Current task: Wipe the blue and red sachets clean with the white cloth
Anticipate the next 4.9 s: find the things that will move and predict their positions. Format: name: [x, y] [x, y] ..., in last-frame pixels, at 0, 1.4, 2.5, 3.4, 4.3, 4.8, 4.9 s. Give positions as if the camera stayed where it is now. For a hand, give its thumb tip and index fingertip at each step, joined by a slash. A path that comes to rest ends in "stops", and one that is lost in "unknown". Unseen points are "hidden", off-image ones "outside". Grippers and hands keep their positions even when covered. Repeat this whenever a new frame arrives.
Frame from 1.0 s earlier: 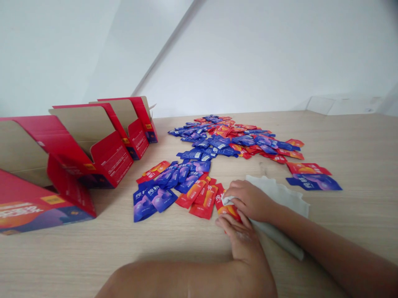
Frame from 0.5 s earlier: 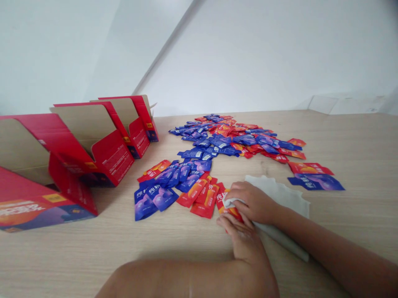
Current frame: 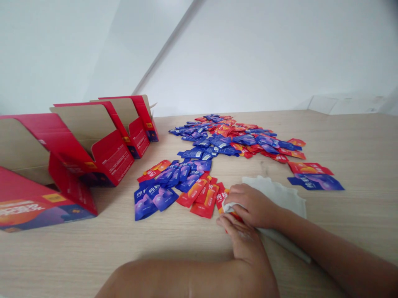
white cloth: [274, 195] [281, 194] [283, 193] [273, 195] [280, 194] stops
right hand: [235, 204]/[227, 206] [235, 196]/[228, 198] [237, 194]/[231, 196] [234, 206]/[226, 208] [236, 196]/[229, 198] stops

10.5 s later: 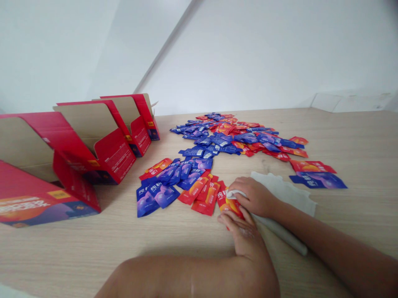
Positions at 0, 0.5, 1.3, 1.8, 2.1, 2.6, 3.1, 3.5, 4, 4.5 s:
white cloth: [282, 192] [282, 192] [282, 192] [282, 192] [281, 192] [281, 192] [281, 191] [275, 193] [273, 192] [281, 192]
right hand: [236, 194]/[230, 194] [236, 194]/[230, 194] [236, 194]/[230, 194] [236, 194]/[230, 194] [236, 194]/[230, 194] [236, 194]/[230, 194] [237, 193]/[229, 193] [235, 200]/[227, 202] [235, 200]/[227, 203] [236, 192]/[229, 193]

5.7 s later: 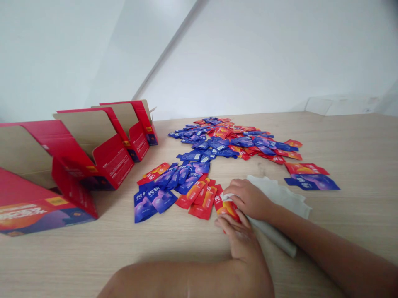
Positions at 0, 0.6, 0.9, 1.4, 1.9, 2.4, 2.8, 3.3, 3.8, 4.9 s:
white cloth: [277, 195] [275, 195] [268, 195] [266, 195] [271, 195] [275, 196] [276, 195] [273, 195] [268, 196] [268, 196]
right hand: [232, 196]/[225, 197] [232, 197]/[224, 198] [230, 206]/[223, 209] [231, 210]/[224, 213] [232, 202]/[225, 203] [233, 198]/[226, 200] [232, 199]/[226, 201] [231, 202]/[225, 205] [230, 207]/[223, 210] [231, 208]/[223, 209]

